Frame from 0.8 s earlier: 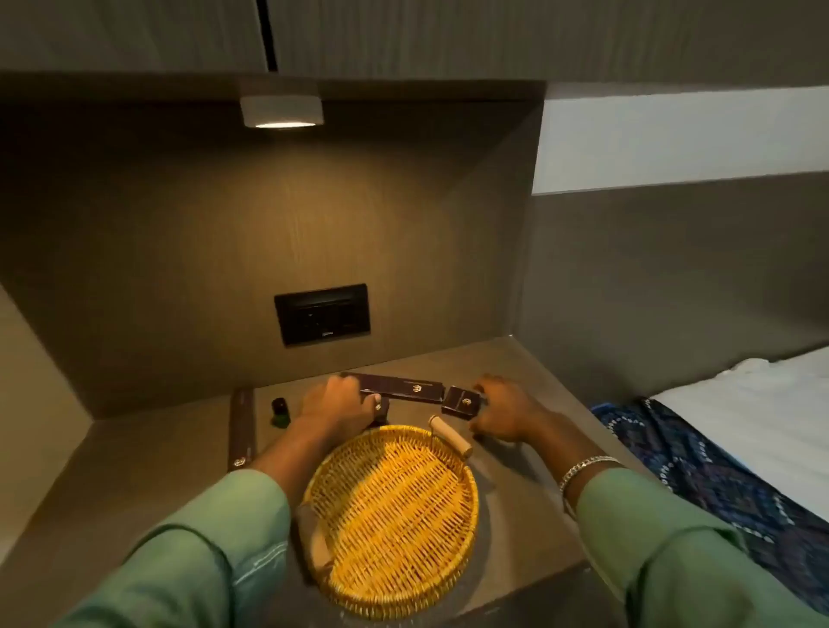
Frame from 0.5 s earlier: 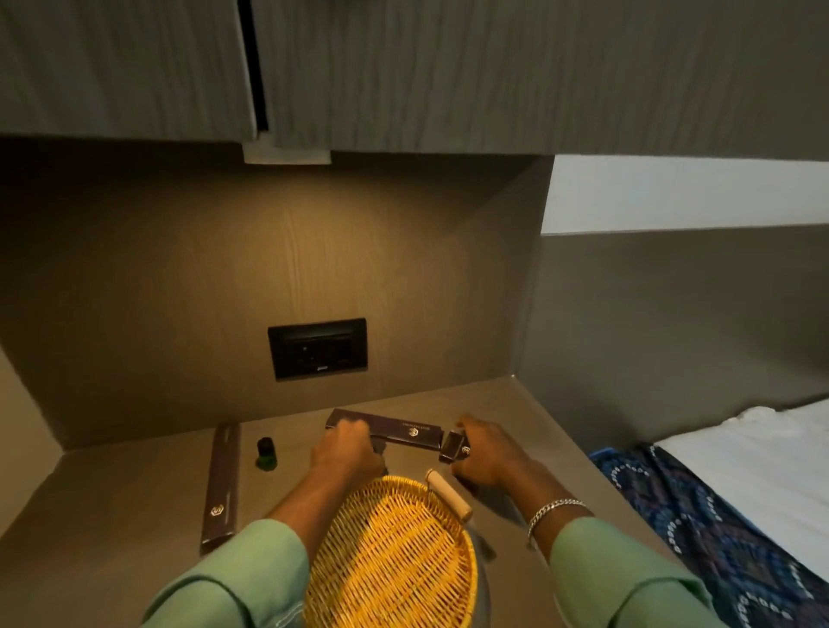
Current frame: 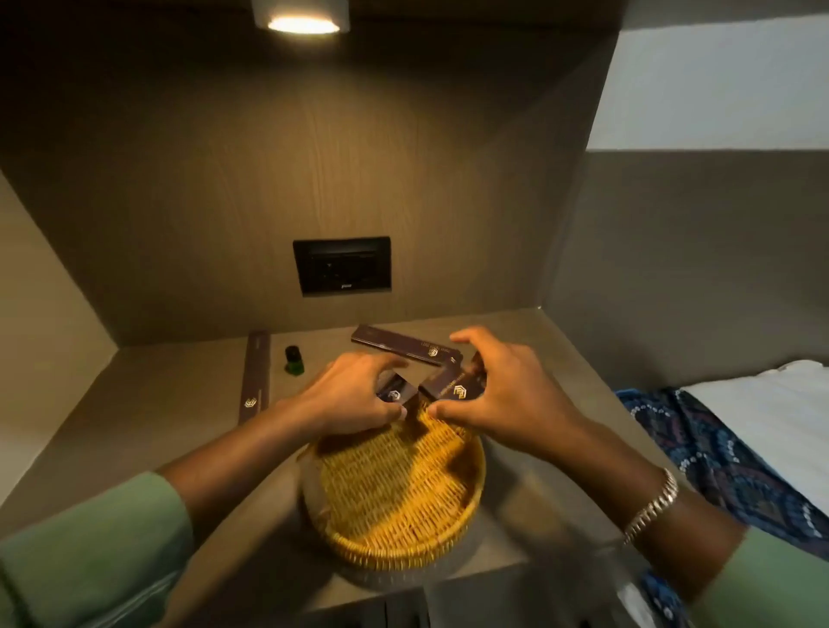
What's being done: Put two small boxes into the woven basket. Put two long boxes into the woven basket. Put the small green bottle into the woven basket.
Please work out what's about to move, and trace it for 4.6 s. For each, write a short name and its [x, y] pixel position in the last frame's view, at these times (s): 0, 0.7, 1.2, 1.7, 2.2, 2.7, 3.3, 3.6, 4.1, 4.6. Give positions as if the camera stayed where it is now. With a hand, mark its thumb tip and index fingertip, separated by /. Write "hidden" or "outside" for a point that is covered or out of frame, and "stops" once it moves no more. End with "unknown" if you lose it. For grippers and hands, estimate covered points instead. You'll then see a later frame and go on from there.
small dark brown box: [395, 390] [400, 461] [393, 459] stops
small dark brown box: [452, 385] [421, 487] [427, 498] stops
long dark brown box: [255, 377] [255, 377] [251, 386] [248, 333] [333, 452] [337, 476] stops
long dark brown box: [405, 346] [405, 346] [395, 342] [376, 331] [395, 371] [395, 406] [409, 420] stops
small green bottle with black cap: [294, 360] [294, 360] [294, 360] [294, 360] [294, 360] [294, 360] [306, 360] [364, 413] [365, 431] [358, 428]
left hand: [405, 407]/[405, 360] [403, 445]/[410, 404] [277, 359]/[254, 352] [269, 321]/[248, 260] [358, 417]/[318, 357] [342, 388]/[305, 374] [316, 353]/[314, 342] [371, 415]/[373, 394] [376, 433]/[380, 403] [302, 452]/[301, 445]
right hand: [427, 418]/[445, 342] [389, 494]/[430, 450] [406, 351]/[411, 340] [389, 342]/[391, 327] [389, 395]/[391, 335] [399, 425]/[403, 396] [433, 379]/[441, 362] [441, 396]/[442, 389] stops

